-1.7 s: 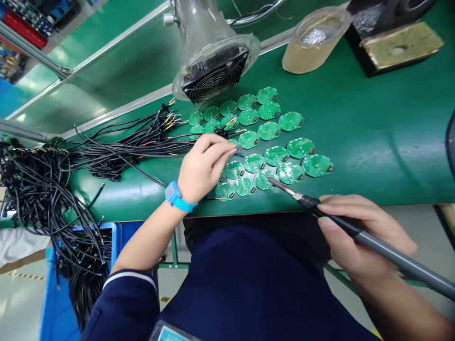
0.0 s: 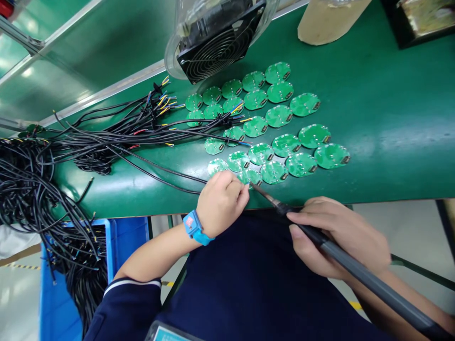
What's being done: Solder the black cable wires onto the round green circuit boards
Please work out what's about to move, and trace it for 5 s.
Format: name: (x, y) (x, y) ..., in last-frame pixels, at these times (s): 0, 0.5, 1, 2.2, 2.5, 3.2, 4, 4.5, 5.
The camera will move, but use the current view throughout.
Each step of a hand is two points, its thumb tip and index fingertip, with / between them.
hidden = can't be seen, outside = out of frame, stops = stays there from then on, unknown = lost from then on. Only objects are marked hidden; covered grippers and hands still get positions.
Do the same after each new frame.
soldering iron: (345, 260) (357, 254) (350, 254) (402, 227) (451, 213) outside (417, 263) (409, 261) (407, 257)
black cable with colored wire ends: (164, 169) (164, 170) (161, 168) (160, 171) (172, 172) stops
black cable with colored wire ends: hidden hidden hidden hidden hidden (173, 151) (177, 158) stops
left hand: (249, 186)/(243, 194) (246, 184)/(243, 192) (243, 183)/(244, 188) (238, 181)/(241, 189) (244, 171)/(242, 165) (276, 167)/(274, 170) (274, 179)/(268, 185) stops
right hand: (290, 224)/(282, 219) (302, 221)/(298, 217) (293, 216)/(289, 211) (330, 202)/(335, 194) (377, 179)/(386, 174) (398, 216)/(418, 207) (338, 221)/(339, 218) (337, 224)/(340, 217) (329, 216)/(329, 211)

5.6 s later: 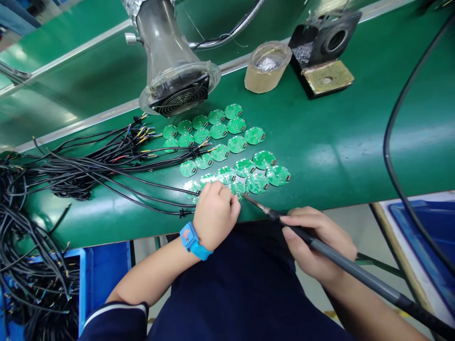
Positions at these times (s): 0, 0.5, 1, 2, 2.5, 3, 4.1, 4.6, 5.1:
soldering iron: (331, 254) (329, 257) (320, 262) (321, 254) (347, 236) (349, 229) (371, 259) (361, 260) (373, 258)
black cable with colored wire ends: hidden hidden hidden hidden hidden (135, 156) (170, 177) stops
left hand: (234, 195)/(233, 203) (233, 195)/(232, 201) (233, 195)/(232, 200) (233, 194)/(233, 200) (233, 196)/(231, 200) (200, 147)/(199, 144) (258, 190)/(254, 198) stops
right hand: (287, 225)/(283, 222) (283, 228)/(281, 222) (276, 228)/(273, 224) (276, 223)/(271, 218) (303, 216)/(304, 208) (306, 209)/(309, 200) (312, 226)/(314, 223) (307, 225)/(306, 222) (316, 224)/(316, 220)

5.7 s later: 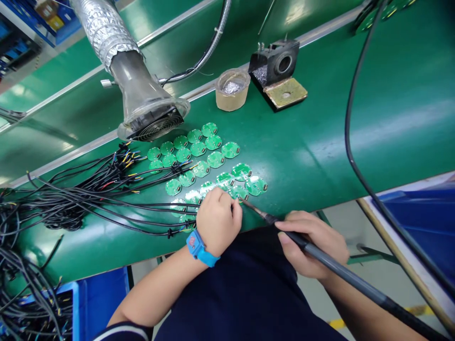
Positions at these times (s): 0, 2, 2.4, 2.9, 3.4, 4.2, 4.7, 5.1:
soldering iron: (325, 260) hidden (380, 245) (371, 251) (364, 251) (355, 248) (361, 243) (357, 242)
black cable with colored wire ends: (156, 204) (147, 207) stops
black cable with colored wire ends: hidden (125, 182) (159, 202) (164, 200) stops
left hand: (236, 200)/(234, 208) (202, 173)/(201, 174) (242, 187)/(240, 198) (256, 192)/(253, 198) (256, 192)/(252, 198) (255, 191)/(250, 201) (252, 190)/(251, 197) (250, 188)/(249, 195)

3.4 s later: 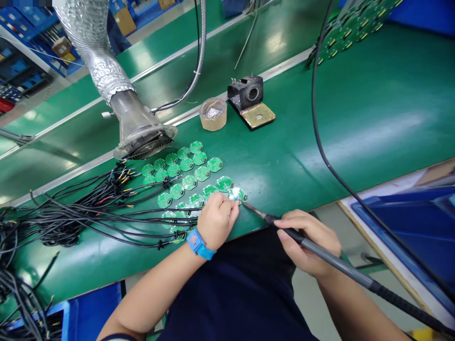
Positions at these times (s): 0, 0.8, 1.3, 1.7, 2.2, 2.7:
soldering iron: (321, 252) (314, 249) (318, 244) (314, 244) (337, 205) (238, 144)
left hand: (237, 203)/(235, 208) (237, 202)/(234, 211) (235, 201)/(234, 208) (234, 199)/(233, 205) (232, 200)/(229, 206) (181, 223)/(176, 218)
right hand: (280, 229)/(276, 226) (276, 226)/(273, 223) (278, 223)/(275, 220) (273, 222)/(268, 218) (293, 184)/(289, 182) (219, 141)/(219, 131)

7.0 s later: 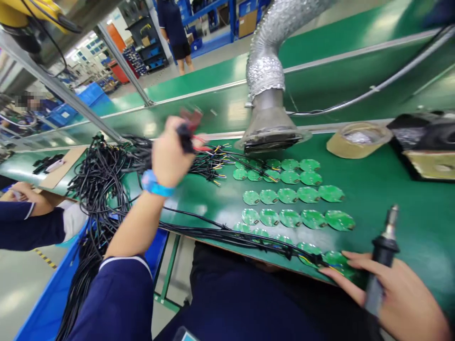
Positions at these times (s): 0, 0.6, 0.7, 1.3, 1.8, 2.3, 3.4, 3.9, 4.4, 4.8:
soldering iron: hidden (382, 284) (381, 283) (388, 290) (391, 293) hidden (342, 268) (345, 264) (338, 259) (341, 254)
bunch of black cables with red wire ends: (185, 137) (194, 199) stops
coiled black cable with red wire ends: hidden (204, 202) (204, 202) (206, 215) (202, 215) (199, 216) stops
left hand: (201, 142)/(186, 124) (254, 230)/(251, 223) (260, 251)/(263, 238) (274, 221)/(271, 217) (259, 222)/(260, 220) (247, 229)/(240, 229) stops

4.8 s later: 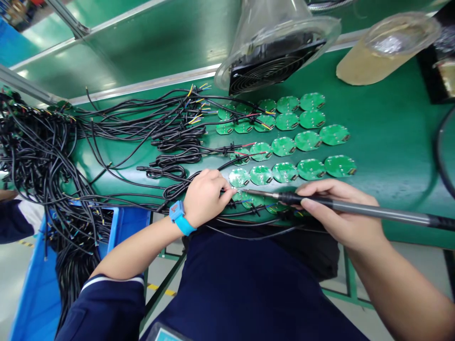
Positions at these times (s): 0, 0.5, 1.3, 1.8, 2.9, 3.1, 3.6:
soldering iron: (345, 207) (345, 211) (338, 213) (368, 214) (401, 214) (400, 214) (392, 216)
left hand: (236, 191)/(227, 194) (236, 194)/(232, 194) (237, 195)/(230, 196) (235, 194)/(229, 195) (257, 197)/(253, 203) stops
right hand: (298, 199)/(298, 196) (298, 204)/(299, 201) (290, 206)/(288, 201) (321, 202)/(324, 197) (335, 205)/(331, 203) (333, 206)/(328, 204) (330, 206)/(327, 204)

